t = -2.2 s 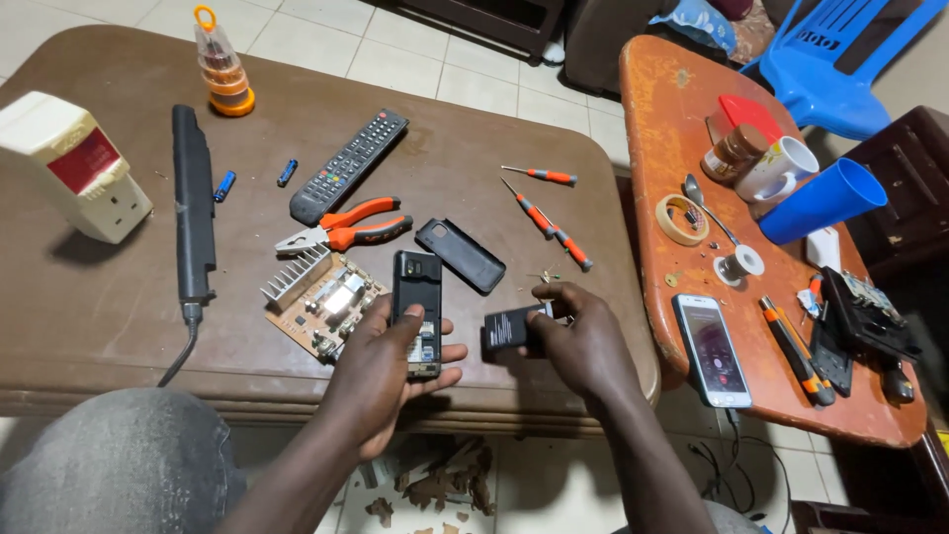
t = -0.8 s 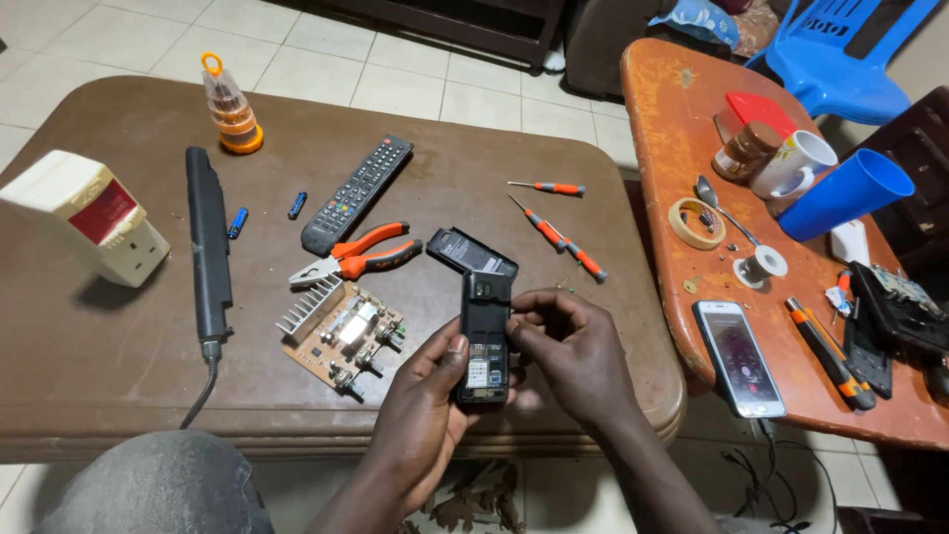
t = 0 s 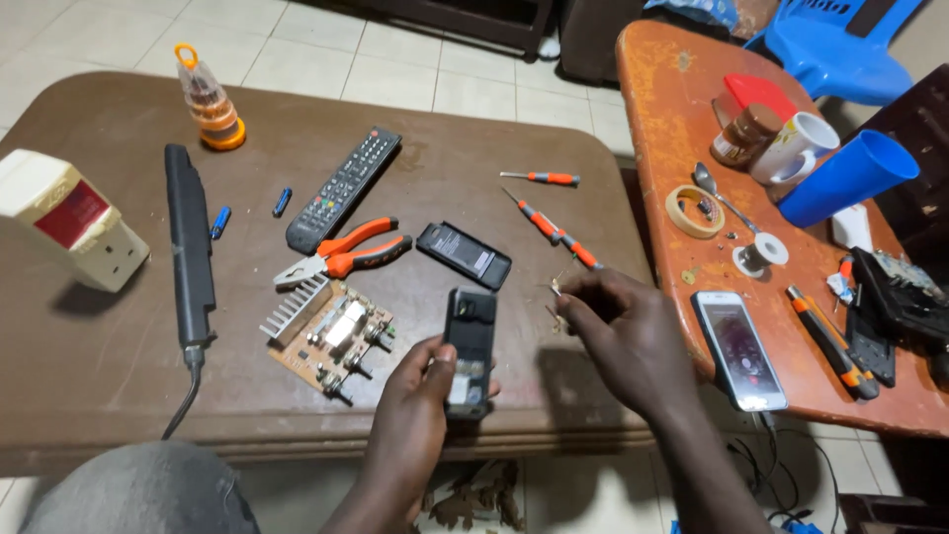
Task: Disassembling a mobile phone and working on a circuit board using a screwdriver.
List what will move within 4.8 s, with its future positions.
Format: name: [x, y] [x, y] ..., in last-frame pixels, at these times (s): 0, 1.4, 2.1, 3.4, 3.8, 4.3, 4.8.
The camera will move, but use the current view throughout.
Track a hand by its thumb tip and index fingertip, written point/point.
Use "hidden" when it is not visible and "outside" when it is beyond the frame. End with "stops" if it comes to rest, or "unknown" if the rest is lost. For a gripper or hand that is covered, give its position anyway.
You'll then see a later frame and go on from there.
black mobile phone with open back: [469, 353] [472, 345] [450, 370] [468, 345] [477, 344] [481, 345] [486, 348]
orange and grey precision screwdriver: [578, 249] [594, 234] [542, 317] [520, 335] [516, 340] [514, 340] [516, 332]
left hand: [458, 350]/[469, 338] [503, 386]/[466, 334] [456, 317]/[464, 304] [485, 406]/[462, 361] [484, 409]/[463, 359] [488, 406]/[457, 356] [486, 404]/[455, 356]
right hand: [563, 300]/[561, 301] [636, 258]/[621, 253] [589, 322]/[560, 332] [521, 329]/[527, 334] [517, 336]/[519, 342] [501, 342]/[509, 341] [512, 330]/[518, 329]

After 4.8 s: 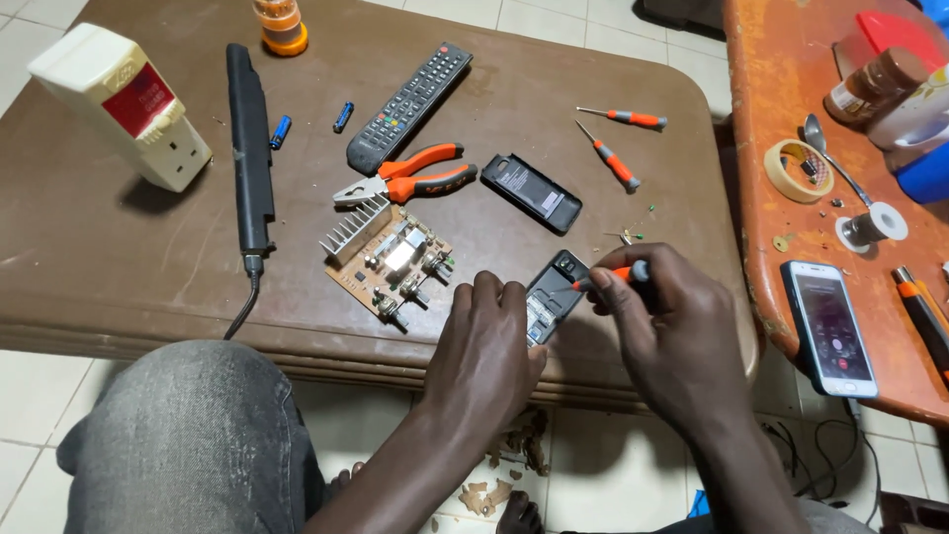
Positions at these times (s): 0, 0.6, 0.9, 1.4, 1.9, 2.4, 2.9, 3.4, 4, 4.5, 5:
black mobile phone with open back: [552, 295] [553, 312] [556, 315] [551, 322] [555, 326] [545, 327] [532, 325] [526, 324] [539, 327] stops
orange and grey precision screwdriver: [599, 279] [577, 281] [582, 280] [566, 281] [568, 290] [574, 285] [569, 286] [567, 289] [584, 288] [583, 294] [600, 288]
left hand: [544, 354]/[516, 301] [531, 358]/[520, 309] [521, 352]/[521, 309] [493, 335]/[522, 318] [491, 337]/[522, 315] [488, 340]/[521, 311] [465, 330]/[482, 336] [456, 326]/[478, 324] [458, 332]/[487, 311] [459, 333]/[488, 315] [476, 333]/[492, 309]
right hand: [598, 276]/[603, 276] [569, 280]/[576, 281] [563, 277]/[585, 284] [560, 281]/[560, 276] [575, 276]/[577, 274] [561, 283]/[573, 272] [565, 295]/[562, 275] [567, 311]/[555, 284] [556, 295]/[585, 273] [581, 318]/[569, 281] [581, 291]/[601, 269]

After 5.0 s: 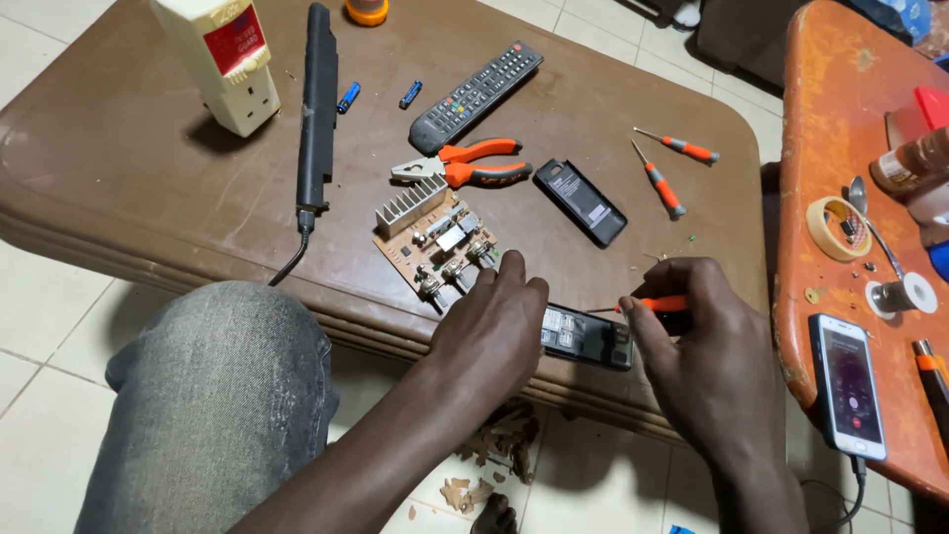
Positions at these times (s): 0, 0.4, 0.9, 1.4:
black mobile phone with open back: [580, 335] [587, 340] [587, 340] [600, 340]
orange and grey precision screwdriver: [649, 306] [669, 303] [701, 308] [725, 326]
left hand: [511, 328]/[529, 309] [575, 307]/[574, 310] [545, 280]/[548, 237] [555, 346]/[585, 320]
right hand: [630, 305]/[653, 287] [655, 292]/[679, 287] [684, 301]/[709, 295] [707, 325]/[729, 309]

